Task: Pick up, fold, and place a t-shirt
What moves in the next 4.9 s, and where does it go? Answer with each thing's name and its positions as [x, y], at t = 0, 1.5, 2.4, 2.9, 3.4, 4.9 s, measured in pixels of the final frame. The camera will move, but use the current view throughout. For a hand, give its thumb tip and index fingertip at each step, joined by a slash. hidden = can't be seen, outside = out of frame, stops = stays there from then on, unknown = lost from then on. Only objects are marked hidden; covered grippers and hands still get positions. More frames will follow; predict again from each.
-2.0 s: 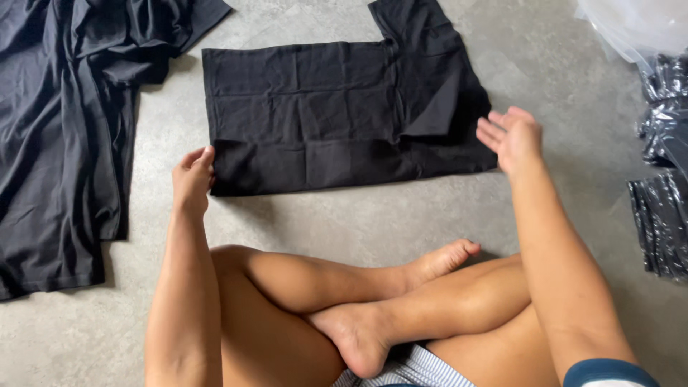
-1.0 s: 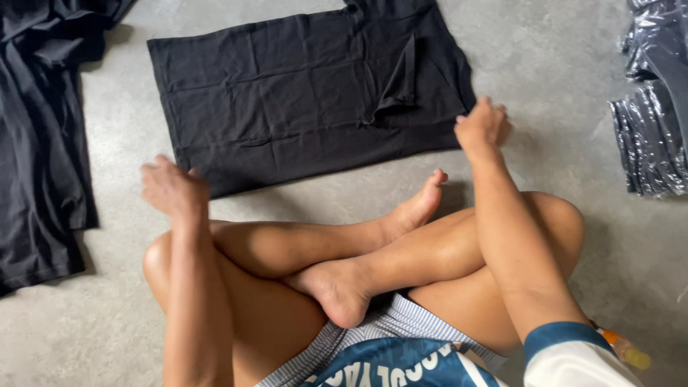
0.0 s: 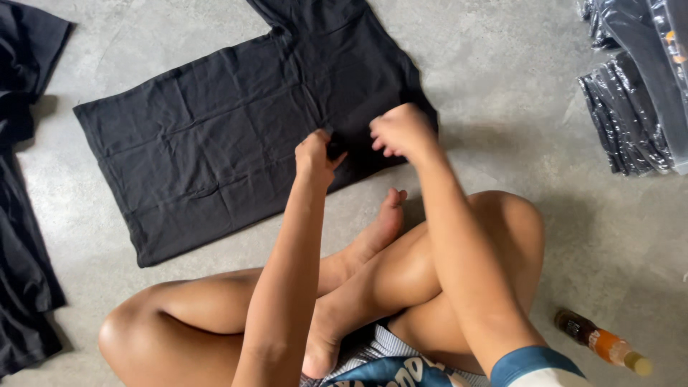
black t-shirt: [263, 131] [252, 140] [252, 140] [240, 128] [248, 125] [281, 164]
left hand: [330, 134]/[329, 137] [338, 164]/[328, 128] [212, 221]/[175, 199] [108, 130]/[103, 100] [81, 127]/[97, 124] [349, 111]/[345, 102]
right hand: [375, 122]/[375, 132] [386, 114]/[393, 88] [377, 142]/[399, 107] [328, 19]/outside unknown

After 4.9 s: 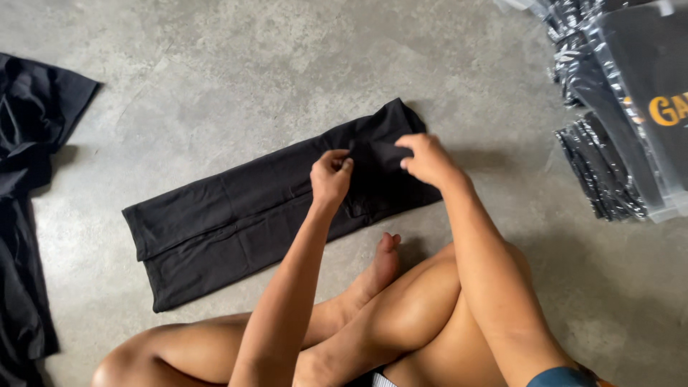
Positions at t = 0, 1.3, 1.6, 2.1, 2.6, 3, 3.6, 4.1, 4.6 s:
black t-shirt: [285, 213] [288, 199] [288, 199] [288, 199] [293, 196] [274, 232] [278, 318] [326, 189] [339, 162]
left hand: [348, 163]/[344, 154] [237, 188]/[214, 164] [141, 230]/[112, 216] [208, 241]/[187, 219] [172, 245]/[160, 235] [147, 267]/[142, 252] outside [288, 127]/[288, 123] [312, 90]/[316, 89]
right hand: [399, 161]/[392, 142] [377, 130]/[395, 100] [369, 140]/[386, 107] [346, 166]/[355, 122] [237, 317]/[213, 313] [211, 325]/[200, 328] outside [382, 158]/[373, 143] [389, 125]/[392, 108]

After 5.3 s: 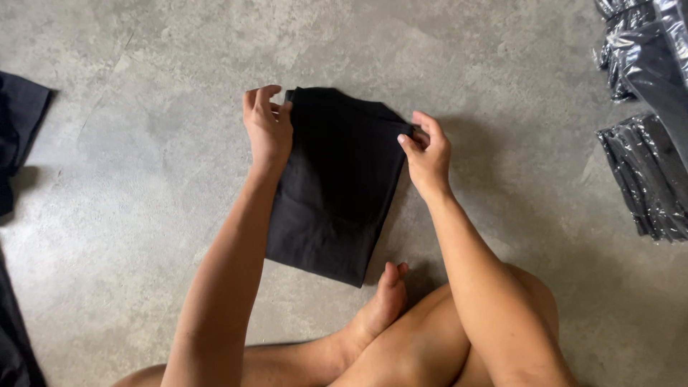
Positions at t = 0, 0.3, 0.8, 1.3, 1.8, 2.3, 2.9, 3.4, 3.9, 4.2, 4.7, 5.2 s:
black t-shirt: [335, 185] [335, 184] [296, 213] [296, 213] [303, 203] [294, 202] [280, 208] [256, 216] [245, 284] [164, 380] outside [257, 275]
left hand: [289, 103]/[279, 90] [329, 215]/[326, 181] [323, 245]/[290, 217] [271, 214]/[254, 200] [214, 171]/[213, 178] [223, 175]/[206, 165] [276, 211]/[241, 190] [204, 253]/[175, 266] [182, 313]/[157, 312] [162, 376]/outside outside [140, 241]/[91, 216]
right hand: [403, 137]/[416, 114] [397, 146]/[404, 113] [324, 221]/[320, 188] [318, 195]/[320, 164] [332, 104]/[337, 104] [301, 116]/[304, 92] [288, 230]/[294, 192] [288, 292]/[272, 262] [203, 307]/[168, 283] [162, 361]/[122, 361] outside [312, 178]/[321, 150]

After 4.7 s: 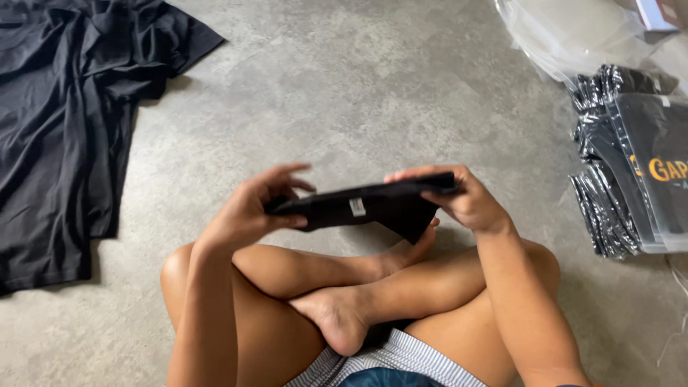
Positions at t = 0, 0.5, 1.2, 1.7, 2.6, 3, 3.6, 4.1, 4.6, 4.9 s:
black t-shirt: [376, 206] [363, 157] [347, 141] [350, 147] [348, 176] [354, 174] [354, 165] [353, 179] [352, 192] [359, 193]
left hand: [308, 228]/[306, 165] [321, 99]/[305, 74] [302, 183]/[294, 186] [300, 193]/[294, 190] [313, 127]/[302, 130] [309, 118]/[305, 120] [310, 211]/[305, 211] [332, 225]/[318, 200] [387, 255]/[405, 227] [391, 251]/[408, 233]
right hand: [412, 193]/[393, 176] [424, 100]/[427, 93] [378, 178]/[381, 185] [389, 194]/[389, 199] [386, 125]/[391, 133] [397, 124]/[398, 125] [398, 192]/[399, 193] [388, 187]/[400, 192] [398, 148]/[403, 153] [402, 135]/[408, 139]

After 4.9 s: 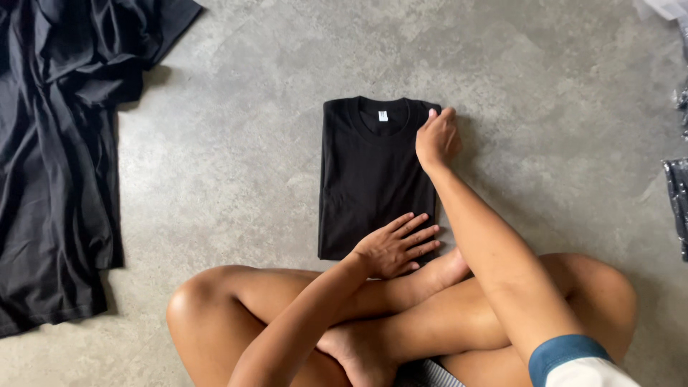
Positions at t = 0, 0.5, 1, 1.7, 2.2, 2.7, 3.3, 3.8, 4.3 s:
clear plastic bag: hidden hidden hidden hidden hidden outside [506, 63] [426, 97] [319, 114]
left hand: [418, 265]/[439, 243] [351, 158]/[330, 130] [356, 142]/[333, 111] [404, 206]/[390, 171] [470, 168]/[461, 124] [470, 171]/[456, 128] [401, 215]/[387, 178] [378, 209]/[363, 192] [325, 209]/[329, 194]
right hand: [433, 113]/[441, 116] [394, 139]/[411, 109] [391, 137]/[410, 104] [408, 168]/[421, 144] [548, 45]/[556, 26] outside [482, 138]/[479, 131] [399, 191]/[403, 180] [409, 190]/[410, 169]

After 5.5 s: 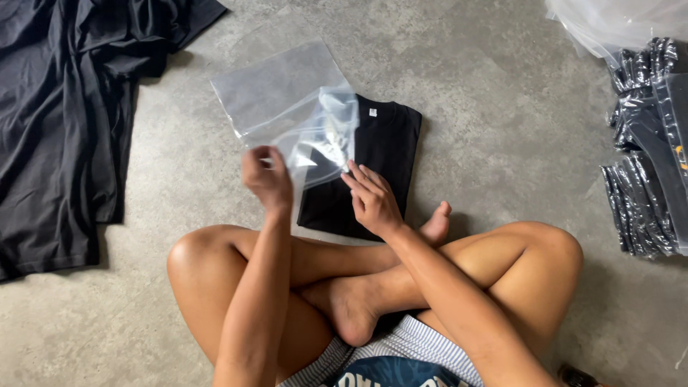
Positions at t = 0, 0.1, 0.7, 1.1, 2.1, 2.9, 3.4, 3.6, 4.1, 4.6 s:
black t-shirt: [362, 167] [362, 167] [367, 171] [380, 172] [399, 171] [378, 175] [365, 172] [365, 173] [350, 173] [339, 175]
clear plastic bag: [290, 113] [275, 109] [274, 91] [274, 91] [273, 84] [340, 130] [246, 103] [261, 109] [286, 115] [316, 118]
left hand: [271, 149]/[268, 149] [250, 145]/[246, 147] [329, 186]/[306, 185] [376, 212]/[381, 191] [310, 161]/[306, 162] [317, 169]/[316, 169] [274, 141]/[270, 147] [297, 156]/[291, 140] [305, 139]/[301, 139] [365, 175]/[365, 172]
right hand: [354, 190]/[342, 173] [367, 184]/[364, 163] [396, 174]/[409, 173] [383, 158]/[382, 158] [407, 162]/[410, 155] [383, 174]/[380, 167] [371, 176]/[369, 167] [373, 176]/[369, 168] [359, 192]/[354, 188] [363, 187]/[353, 187]

